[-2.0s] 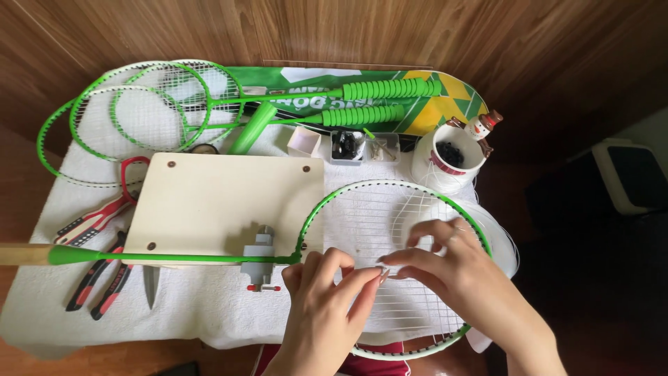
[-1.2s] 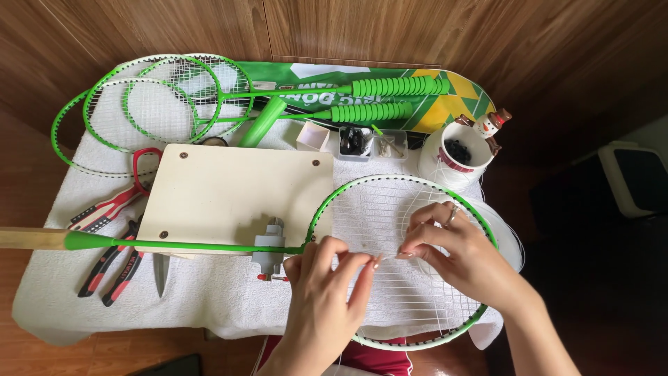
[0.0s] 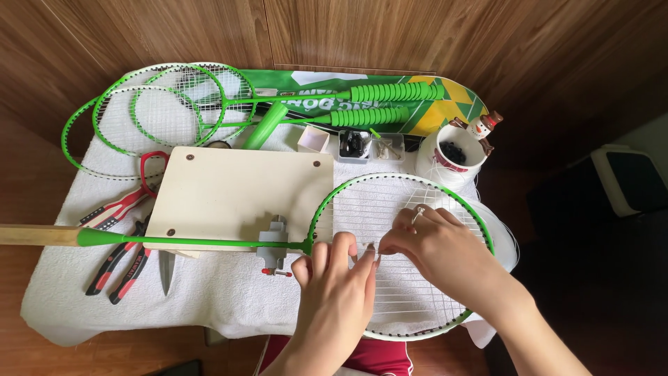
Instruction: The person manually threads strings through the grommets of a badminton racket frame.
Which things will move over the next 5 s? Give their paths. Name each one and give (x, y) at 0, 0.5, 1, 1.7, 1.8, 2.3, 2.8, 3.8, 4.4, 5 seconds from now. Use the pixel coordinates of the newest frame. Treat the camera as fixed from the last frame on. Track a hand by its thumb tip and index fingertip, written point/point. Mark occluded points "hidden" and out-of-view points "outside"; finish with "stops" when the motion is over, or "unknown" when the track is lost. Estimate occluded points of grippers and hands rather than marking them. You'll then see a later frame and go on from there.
white racket string: (379, 254) (393, 249) (418, 263) (394, 265) (393, 265) (395, 264) (396, 264) (395, 262) (398, 265) (393, 272)
left hand: (374, 272)/(369, 257) (377, 269)/(371, 263) (402, 276)/(397, 270) (377, 279)/(373, 271) (374, 281)/(368, 273) (369, 291)/(367, 279) (370, 290)/(367, 279) (370, 286)/(367, 274) (374, 287)/(369, 274) (386, 285)/(378, 277)
right hand: (396, 254)/(384, 246) (411, 253)/(402, 233) (442, 265)/(431, 248) (411, 267)/(406, 258) (415, 265)/(409, 258) (427, 265)/(415, 254) (429, 264)/(415, 255) (436, 272)/(416, 256) (435, 273)/(408, 254) (409, 266)/(400, 259)

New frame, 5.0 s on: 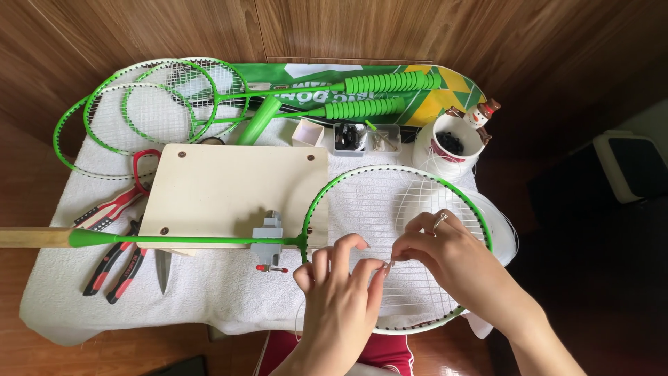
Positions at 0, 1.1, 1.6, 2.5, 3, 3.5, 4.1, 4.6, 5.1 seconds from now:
white racket string: (390, 264) (395, 271) (392, 264) (443, 285) (443, 284) (391, 272) (396, 269) stops
left hand: (383, 277)/(374, 270) (384, 279)/(381, 271) (375, 279)/(371, 271) (412, 295)/(409, 282) (413, 298)/(410, 284) (382, 286)/(380, 275) (381, 282)/(379, 273) (367, 284)/(363, 272) (379, 285)/(375, 271)
right hand: (406, 258)/(397, 251) (413, 278)/(402, 260) (407, 263)/(403, 254) (513, 306)/(509, 294) (499, 300)/(498, 291) (403, 271)/(392, 263) (405, 266)/(405, 260) (423, 262)/(416, 254) (428, 258)/(409, 253)

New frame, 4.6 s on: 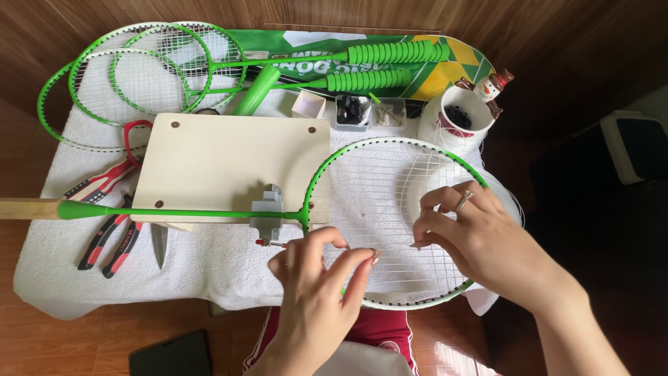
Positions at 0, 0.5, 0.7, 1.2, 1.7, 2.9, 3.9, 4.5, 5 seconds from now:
white racket string: (402, 247) (400, 248) (397, 249) (393, 252) (394, 251) (387, 255) (417, 264) (417, 271) (417, 270)
left hand: (371, 268)/(367, 255) (382, 268)/(379, 255) (385, 268)/(382, 253) (386, 268)/(372, 250) (386, 271)/(381, 261) (375, 271)/(368, 259) (374, 274)/(372, 257) (399, 286)/(398, 259) (407, 282)/(412, 268)
right hand: (429, 245)/(422, 238) (434, 241)/(414, 237) (428, 240)/(407, 237) (407, 239)/(393, 239) (406, 244)/(400, 234) (407, 272)/(397, 257) (445, 279)/(441, 279) (426, 287)/(425, 288) (436, 292)/(440, 290)

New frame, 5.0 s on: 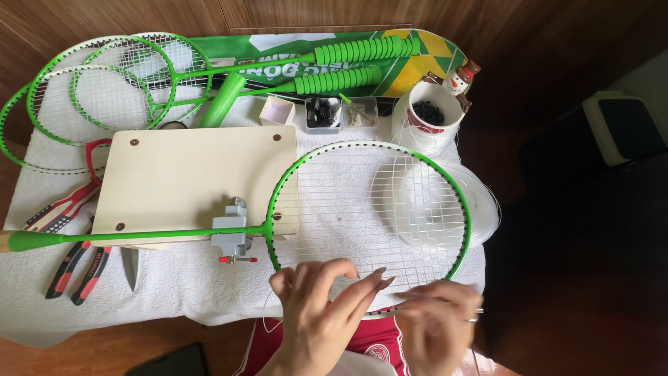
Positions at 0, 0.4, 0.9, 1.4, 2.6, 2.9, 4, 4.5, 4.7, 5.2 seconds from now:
white racket string: (388, 277) (399, 283) (381, 283) (370, 276) (366, 271) (360, 272) (384, 280) (382, 288) (390, 290) (389, 292)
left hand: (377, 291)/(379, 277) (380, 294)/(373, 290) (379, 298)/(368, 293) (359, 285)/(349, 281) (340, 298)/(337, 283) (342, 292)/(336, 278) (379, 307)/(373, 299) (372, 310)/(368, 303) (378, 316)/(377, 307) (377, 317)/(376, 308)
right hand: (408, 299)/(411, 297) (501, 286)/(503, 277) (396, 281)/(375, 273) (379, 270)/(375, 267) (401, 263)/(367, 251) (394, 262)/(358, 251) (416, 281)/(398, 267) (396, 280)/(389, 281) (401, 285)/(389, 277) (404, 291)/(393, 289)

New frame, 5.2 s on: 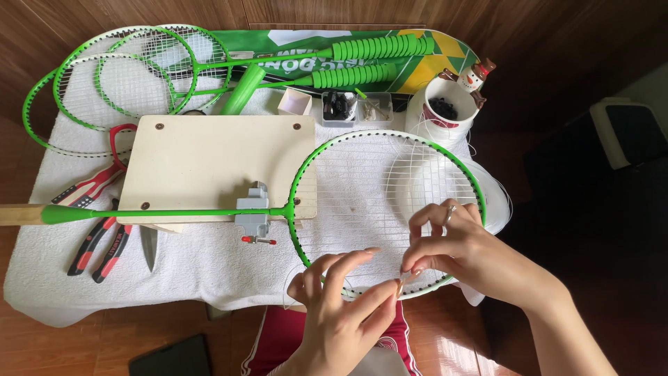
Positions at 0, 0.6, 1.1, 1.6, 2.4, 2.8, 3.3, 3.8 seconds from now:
white racket string: (403, 275) (396, 269) (398, 255) (394, 262) (435, 269) (423, 281) stops
left hand: (390, 299)/(391, 290) (385, 293)/(383, 281) (383, 295)/(376, 280) (394, 290)/(383, 275) (397, 294)/(392, 295) (397, 288)/(384, 281) (408, 278)/(389, 280) (407, 291)/(399, 273)
right hand: (418, 274)/(407, 272) (409, 263)/(401, 259) (417, 257)/(406, 243) (409, 261)/(402, 251) (501, 280)/(496, 263) (497, 306)/(488, 300) (486, 311)/(475, 309) (486, 317)/(476, 316)

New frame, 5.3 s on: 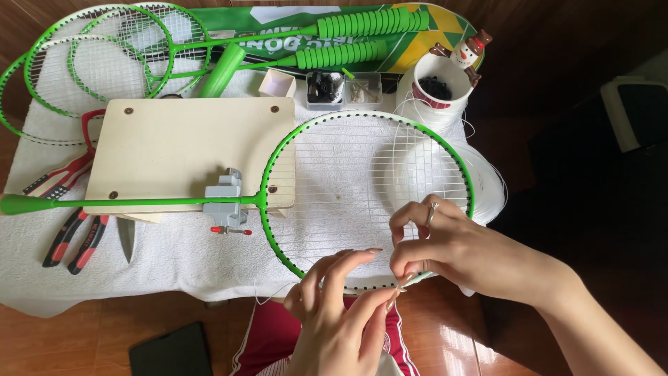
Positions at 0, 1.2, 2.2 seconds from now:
white racket string: (400, 286) (401, 270) (382, 283)
left hand: (385, 311)/(387, 297) (390, 321)/(394, 313) (384, 295)/(399, 296)
right hand: (425, 275)/(402, 271) (423, 246)/(390, 247) (406, 280)/(393, 262)

